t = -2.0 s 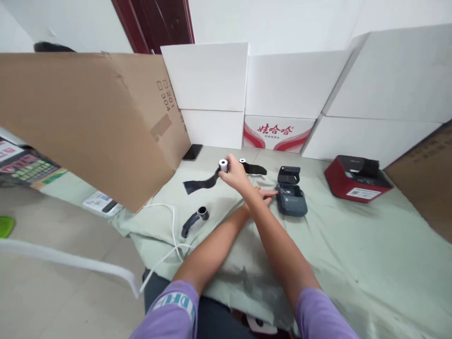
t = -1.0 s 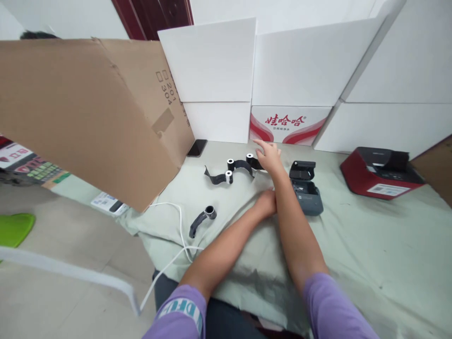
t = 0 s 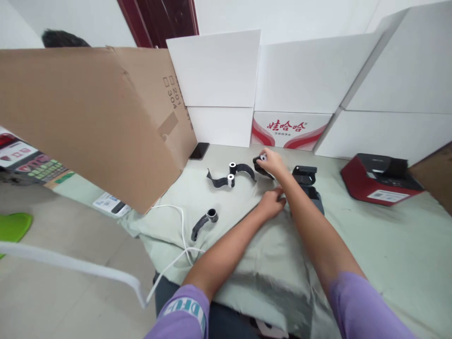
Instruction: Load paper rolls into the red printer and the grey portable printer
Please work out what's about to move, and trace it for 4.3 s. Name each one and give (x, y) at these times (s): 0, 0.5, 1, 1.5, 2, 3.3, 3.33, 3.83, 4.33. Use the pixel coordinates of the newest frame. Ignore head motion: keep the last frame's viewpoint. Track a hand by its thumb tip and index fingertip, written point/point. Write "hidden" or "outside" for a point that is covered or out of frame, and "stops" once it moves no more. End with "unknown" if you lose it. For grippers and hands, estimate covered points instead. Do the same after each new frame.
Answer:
grey portable printer: (309, 191) (309, 191) (309, 191) (309, 191) (309, 191) (311, 204) (310, 204) (309, 204) (348, 209)
paper roll with black tail: (261, 161) (317, 183) (311, 185) (309, 191) (311, 188) hidden hidden hidden hidden
left hand: (284, 200)/(291, 191) (287, 197)/(289, 186) (289, 201)/(295, 189) (288, 201)/(295, 190) (288, 202)/(293, 191) (284, 206)/(301, 194) (283, 206)/(300, 194) (281, 205)/(298, 190) (278, 203)/(291, 185)
right hand: (259, 162)/(259, 157) (320, 186)/(321, 171) (313, 193)/(316, 186) (309, 194)/(312, 188) (315, 194)/(304, 190) (313, 192)/(311, 181) (313, 192)/(311, 181) (315, 197)/(316, 189) (334, 216)/(360, 203)

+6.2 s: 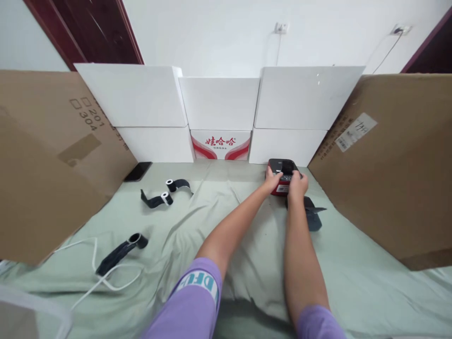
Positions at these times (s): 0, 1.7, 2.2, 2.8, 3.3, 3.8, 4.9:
red printer: (282, 177) (228, 205) (228, 204) (231, 204) (230, 205) (229, 200) (229, 201)
paper roll with black tail: (165, 199) (165, 199) (165, 199) (165, 199) (165, 199) (165, 199) (186, 169)
paper roll with black tail: hidden hidden (228, 191) (233, 192) (227, 196) (159, 203) (161, 218)
left hand: (284, 170)/(276, 164) (214, 202)/(215, 189) (213, 205)/(215, 190) (230, 193)/(232, 193) (225, 195)/(232, 188) (163, 208)/(161, 203) (182, 174)/(175, 172)
right hand: (293, 170)/(296, 169) (245, 193)/(245, 185) (246, 193)/(245, 186) (251, 190)/(248, 188) stops

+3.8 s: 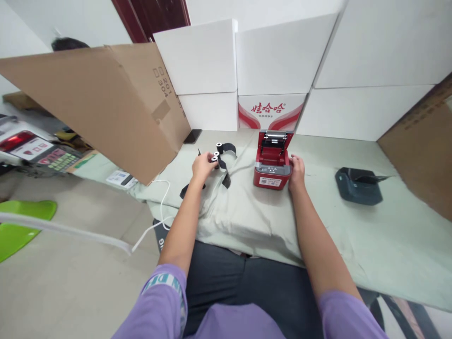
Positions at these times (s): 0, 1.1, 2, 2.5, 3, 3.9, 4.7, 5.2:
paper roll with black tail: (215, 155) (242, 126) (262, 157) (260, 156) (264, 150) (271, 150) (275, 151) (274, 154)
paper roll with black tail: (212, 159) (220, 164) stops
left hand: (216, 164)/(214, 160) (239, 129)/(233, 128) (256, 155)/(264, 153) (255, 161)/(265, 148) (263, 151)/(262, 154) (269, 161)/(269, 145) (271, 154)/(271, 151) (265, 161)/(268, 156)

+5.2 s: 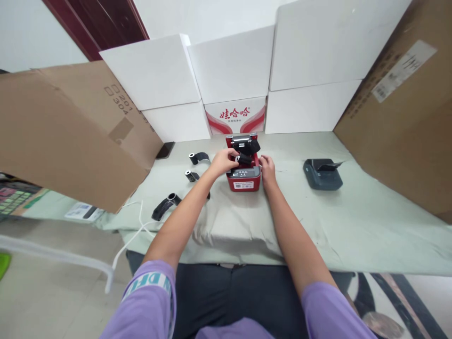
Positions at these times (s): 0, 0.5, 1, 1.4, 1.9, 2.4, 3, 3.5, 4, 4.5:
red printer: (244, 169) (244, 170) (244, 170) (243, 169) (244, 169) (244, 168) (245, 172) (245, 170) (243, 169) (278, 134)
paper roll with black tail: (244, 156) (244, 158) (245, 156) (245, 157) (246, 169) (243, 172) hidden hidden hidden hidden
left hand: (236, 165)/(239, 159) (241, 166)/(239, 162) (243, 165)/(238, 164) (244, 161)/(240, 162) (242, 169)/(246, 167) (232, 173)/(236, 177) (244, 147)/(244, 155) (240, 163)/(245, 164) (240, 187)/(228, 162) (275, 153)/(260, 129)
right hand: (261, 157)/(260, 156) (260, 157)/(260, 156) (260, 157)/(260, 156) (260, 157)/(260, 156) (260, 157)/(260, 156) (260, 157)/(260, 156) (260, 157)/(260, 156) (257, 159)/(258, 154) (249, 173)/(254, 154) (291, 128)/(295, 115)

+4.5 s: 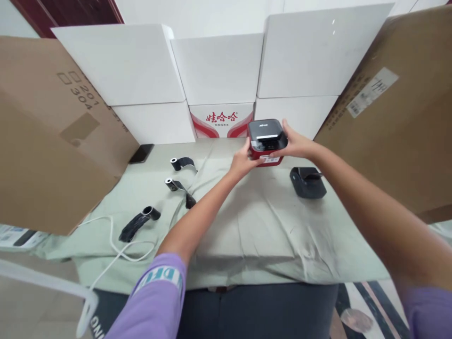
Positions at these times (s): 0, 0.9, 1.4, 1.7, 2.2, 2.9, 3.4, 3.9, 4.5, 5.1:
grey portable printer: (308, 183) (308, 182) (233, 185) (234, 183) (234, 184) (234, 184) (233, 181) (232, 181) (231, 185) (229, 177)
red printer: (267, 142) (297, 152) stops
paper roll with black tail: hidden hidden hidden hidden hidden hidden (235, 178) (235, 175) (204, 146) (178, 173)
left hand: (264, 161)/(249, 136) (311, 204)/(294, 169) (233, 202)/(230, 168) (235, 201)/(228, 176) (234, 202)/(227, 178) (234, 201)/(229, 179) (232, 200)/(229, 177) (233, 200)/(228, 177) (233, 200)/(227, 180) (226, 192)/(227, 180)

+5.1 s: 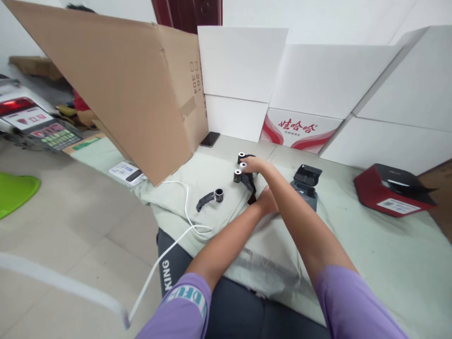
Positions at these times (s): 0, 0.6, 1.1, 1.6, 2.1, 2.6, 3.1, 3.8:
grey portable printer: (306, 188) (306, 188) (306, 188) (302, 201) (305, 195) (304, 193) (307, 198) (304, 198)
paper roll with black tail: (238, 176) (237, 175) (246, 178) (312, 167) (304, 193) (300, 190) hidden hidden
left hand: (289, 203)/(291, 191) (284, 194)/(291, 188) (285, 200)/(290, 189) (297, 215)/(295, 188) (291, 211)/(294, 188) (295, 214)/(294, 188) (297, 200)/(301, 199) (292, 208)/(302, 190)
right hand: (244, 171)/(240, 164) (241, 175)/(233, 174) (252, 180)/(246, 180) (324, 162)/(308, 156) (310, 186)/(306, 183) (305, 188)/(306, 186) (314, 181)/(308, 182) (306, 188)/(305, 182)

